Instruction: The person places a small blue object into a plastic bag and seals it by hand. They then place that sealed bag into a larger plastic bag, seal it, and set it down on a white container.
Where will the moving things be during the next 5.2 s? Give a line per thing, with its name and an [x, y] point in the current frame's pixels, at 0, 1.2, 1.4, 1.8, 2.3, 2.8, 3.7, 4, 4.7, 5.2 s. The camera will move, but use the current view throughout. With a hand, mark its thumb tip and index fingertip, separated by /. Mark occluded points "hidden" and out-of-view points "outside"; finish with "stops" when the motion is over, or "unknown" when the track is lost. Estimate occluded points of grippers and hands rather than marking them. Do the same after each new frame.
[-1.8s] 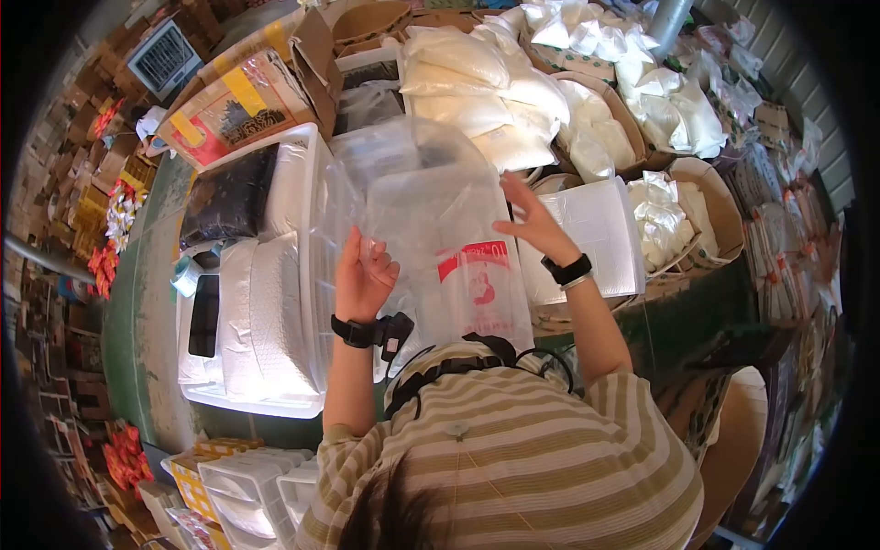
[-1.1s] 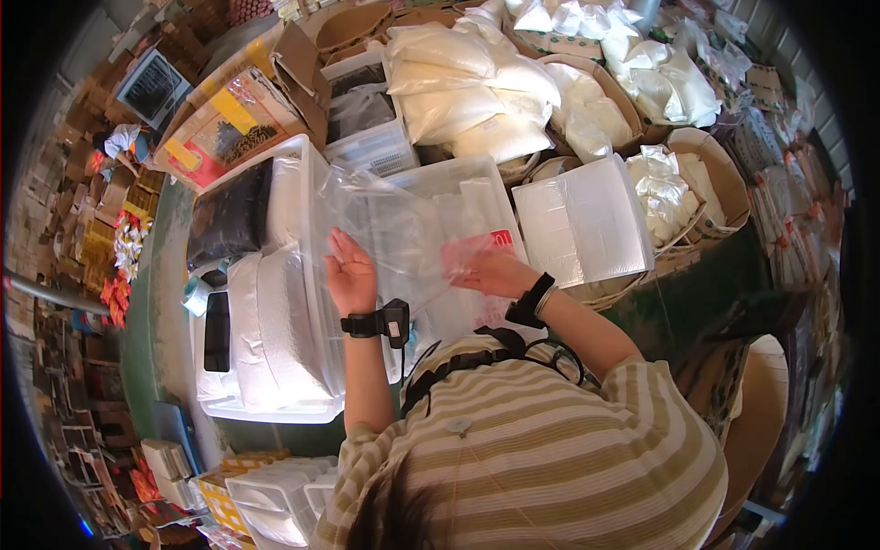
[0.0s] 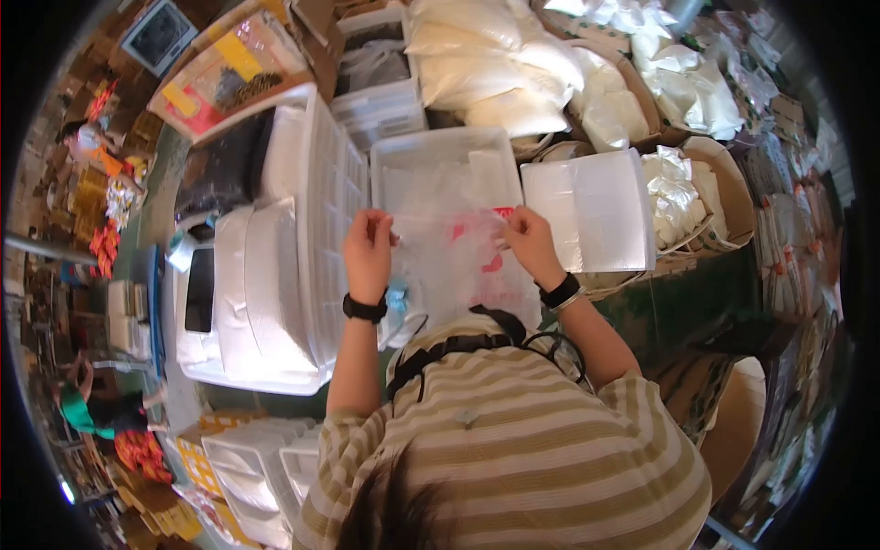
large clear zip bag: [443, 247] [437, 273] [447, 249] [455, 254] [481, 247] [480, 252] [442, 261] [430, 273] [375, 327] [355, 342]
wad of blue tape scraps: [396, 298] [417, 238] [438, 253] [458, 259] [480, 226] [498, 252] [447, 242] [403, 285] [357, 334] [345, 341]
left hand: [386, 222]/[386, 219] [409, 233]/[406, 225] [415, 234]/[428, 218] [461, 246]/[463, 238] [476, 241]/[481, 229] [470, 218]/[466, 213] [388, 270]/[386, 267] [382, 322]/[394, 304] [367, 375]/[359, 343] [365, 372]/[359, 339]
right hand: [502, 225]/[512, 234] [529, 225]/[526, 203] [485, 231]/[477, 216] [470, 236]/[463, 227] [484, 248]/[476, 233] [514, 234]/[499, 218] [495, 213]/[490, 206] [453, 210]/[445, 194] [204, 233]/[203, 228] [180, 220]/[179, 215]

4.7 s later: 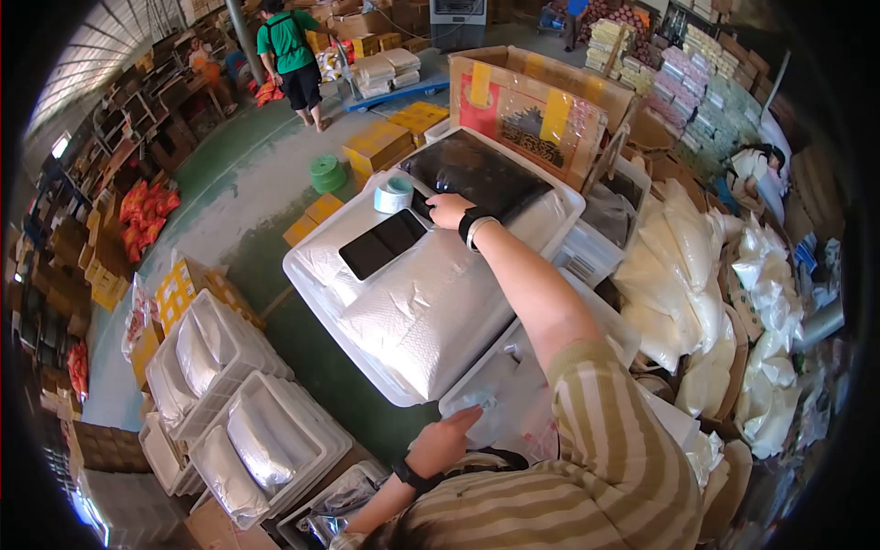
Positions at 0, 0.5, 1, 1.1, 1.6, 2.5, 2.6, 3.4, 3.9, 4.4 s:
large clear zip bag: [502, 412] [477, 408] [546, 407] [568, 416] outside [526, 518] [529, 510] [532, 509] [521, 526] [502, 520]
wad of blue tape scraps: [484, 404] [471, 401] [539, 397] [561, 406] [586, 537] [537, 512] [534, 511] [541, 511] [525, 529] [508, 522]
small blue tape scrap: hidden [448, 200] [564, 417] [578, 432] [554, 549] hidden hidden hidden hidden hidden
white backing strips: hidden hidden hidden hidden [508, 490] [508, 490] [508, 490] [530, 523] [483, 499] hidden
left hand: [460, 434]/[480, 411] [461, 431]/[483, 409] [524, 436]/[555, 414] [531, 445]/[566, 428] outside [517, 511]/[532, 509] [516, 507]/[532, 504] [521, 509]/[536, 504] [497, 531]/[512, 536] [490, 514]/[510, 511]
right hand: [431, 210]/[428, 203] [451, 195]/[451, 189] [569, 423]/[571, 413] [581, 436]/[582, 427] [545, 549]/[560, 549] [505, 527]/[503, 531] [510, 513]/[507, 517] [533, 535]/[535, 534] [484, 503]/[483, 504] [489, 527]/[493, 523]

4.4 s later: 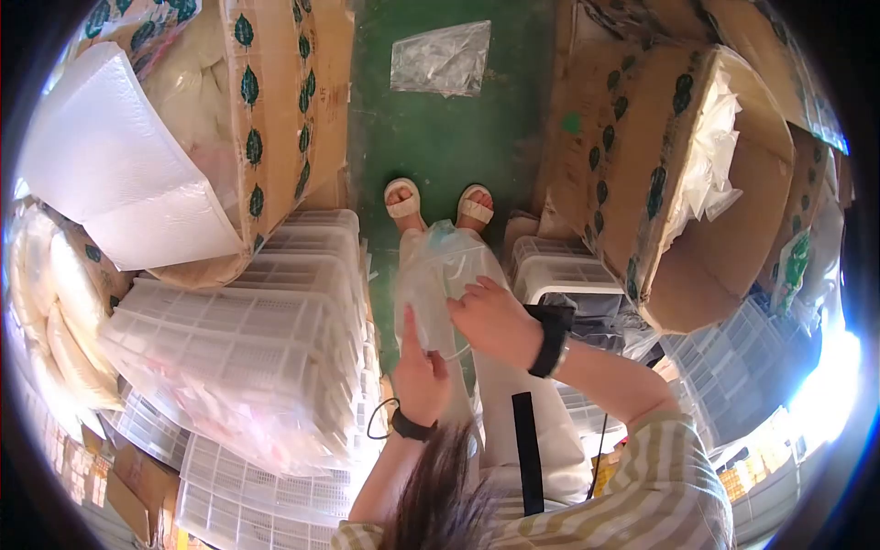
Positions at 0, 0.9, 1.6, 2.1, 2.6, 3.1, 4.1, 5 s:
large clear zip bag: [443, 282] [398, 365] [425, 375] [402, 337] [402, 335] [425, 353] [399, 377] [423, 376]
wad of blue tape scraps: [443, 245] [398, 347] [397, 331] [397, 322] [395, 320] [420, 330] [387, 366] [411, 362]
white backing strips: hidden hidden [364, 254] [364, 254] [367, 266] [421, 262] [416, 336] hidden
left hand: [435, 356]/[404, 309] [400, 400]/[385, 379] [415, 411]/[414, 387] [400, 383]/[400, 360] [400, 380]/[396, 355] [412, 389]/[407, 366] [412, 405]/[396, 393] [423, 399]/[426, 384]
right hand: [469, 324]/[457, 309] [442, 401]/[441, 395] [399, 306]/[396, 297] [380, 284]/[374, 281] [382, 285]/[375, 279] [443, 289]/[444, 284] [412, 367]/[405, 357] [458, 361]/[454, 349]

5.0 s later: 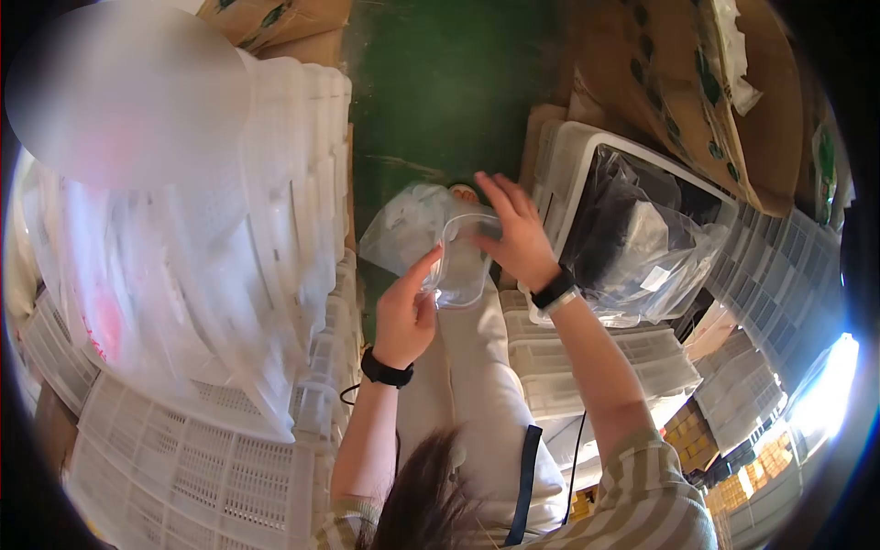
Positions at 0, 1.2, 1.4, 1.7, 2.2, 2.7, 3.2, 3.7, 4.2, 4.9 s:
large clear zip bag: [429, 245] [449, 203] [448, 203] [445, 204] [453, 210] [434, 206] [451, 263] [447, 342] [459, 439] [432, 500]
wad of blue tape scraps: [410, 213] [464, 170] [463, 170] [460, 169] [459, 173] [453, 171] [469, 241] [471, 334] [475, 422] [433, 496]
left hand: [426, 296]/[436, 251] [348, 220]/[328, 227] [345, 219]/[328, 226] [352, 233]/[338, 232] [384, 271]/[368, 262] [381, 286]/[385, 296] [447, 319]/[444, 279] [411, 339]/[409, 338] [423, 448]/[422, 445] [410, 511]/[408, 511]
right hand: [489, 222]/[484, 189] [495, 230]/[489, 221] [496, 232]/[488, 222] [491, 230]/[483, 224] [502, 232]/[496, 225] [478, 229]/[473, 213] [476, 305]/[471, 277] [439, 396]/[440, 369] [485, 449]/[481, 442] [486, 494]/[489, 490]

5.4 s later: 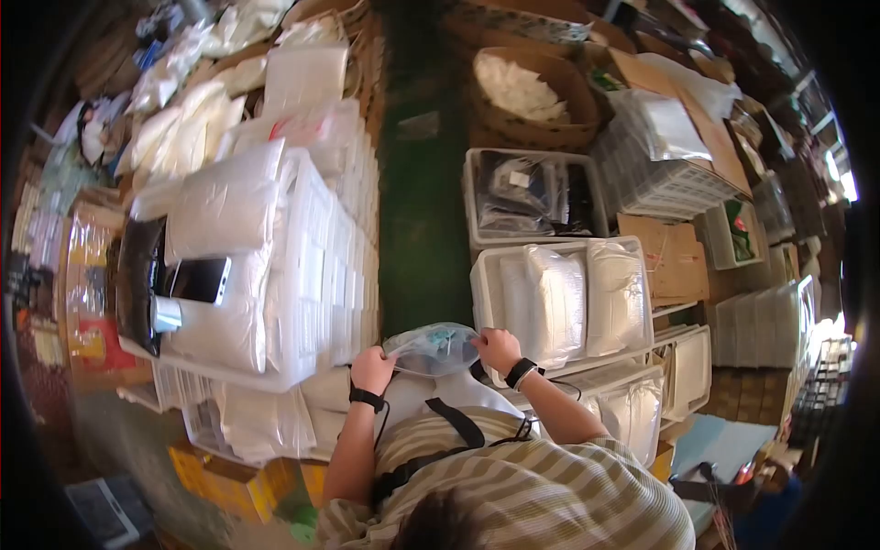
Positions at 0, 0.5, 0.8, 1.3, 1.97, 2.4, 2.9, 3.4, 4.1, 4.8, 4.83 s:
large clear zip bag: [433, 349] [439, 324] [423, 275] [435, 163] [437, 99] [408, 87] [398, 103] [393, 112] [397, 73] [372, 21] [370, 21]
wad of blue tape scraps: [441, 340] [441, 318] [419, 273] [443, 162] [435, 98] [411, 83] [397, 102] [398, 90] [398, 73] hidden hidden
small clear zip bag: [418, 126] [418, 126] [418, 126] [418, 126] [418, 126] [418, 126] [418, 126] [417, 126] [426, 50] [392, 42] [395, 40]
left hand: [396, 353]/[385, 362] [418, 303]/[404, 314] [400, 261]/[388, 277] [410, 165]/[400, 179] [411, 88]/[406, 96] [392, 90]/[389, 97] [397, 100]/[395, 103] [388, 109]/[387, 109] [391, 74]/[390, 76] [371, 21]/[370, 23] [368, 21]/[366, 23]
right hand: [475, 340]/[483, 344] [461, 319]/[468, 327] [449, 271]/[458, 279] [461, 150]/[471, 157] [464, 105]/[468, 108] [428, 78]/[432, 81] [419, 107]/[420, 104] [417, 121]/[412, 114] [422, 50]/[422, 46] [399, 39]/[398, 39] [401, 35]/[400, 36]

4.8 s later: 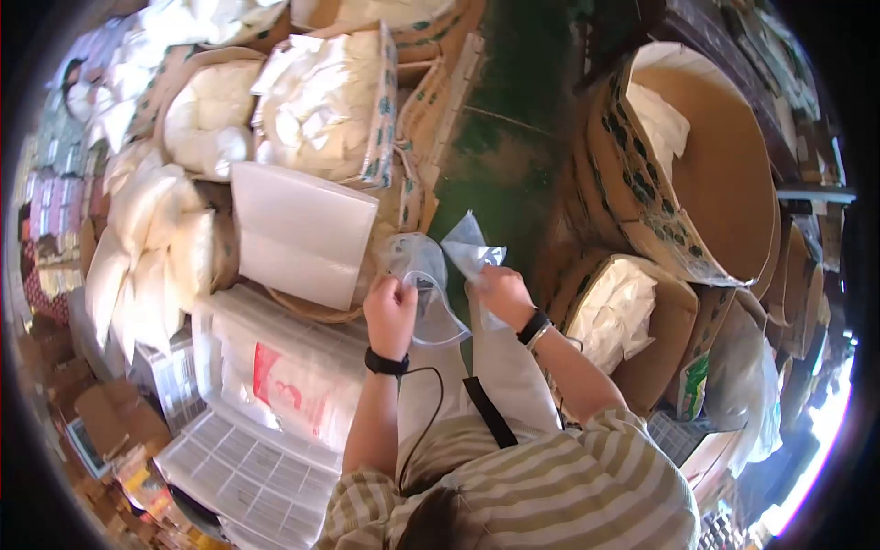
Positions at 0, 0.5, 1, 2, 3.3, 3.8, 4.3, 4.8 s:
large clear zip bag: [419, 286] [455, 351] [445, 431] [377, 546] [356, 518] [361, 534] [356, 548] [310, 517]
small clear zip bag: [473, 254] [504, 250] [365, 368] [330, 514] [347, 515] [366, 465] [370, 497] hidden
left hand: [412, 287]/[406, 297] [410, 325]/[409, 322] [419, 422]/[417, 415] [346, 543]/[341, 541] [325, 524]/[334, 521] [366, 524]/[383, 521] [358, 546]/[373, 547] [334, 526]/[318, 523]
right hand: [483, 287]/[483, 278] [537, 245]/[521, 239] [378, 376]/[359, 342] [315, 525]/[314, 519] [370, 509]/[339, 517] [383, 479]/[375, 467] [389, 520]/[385, 514] [318, 536]/[314, 532]

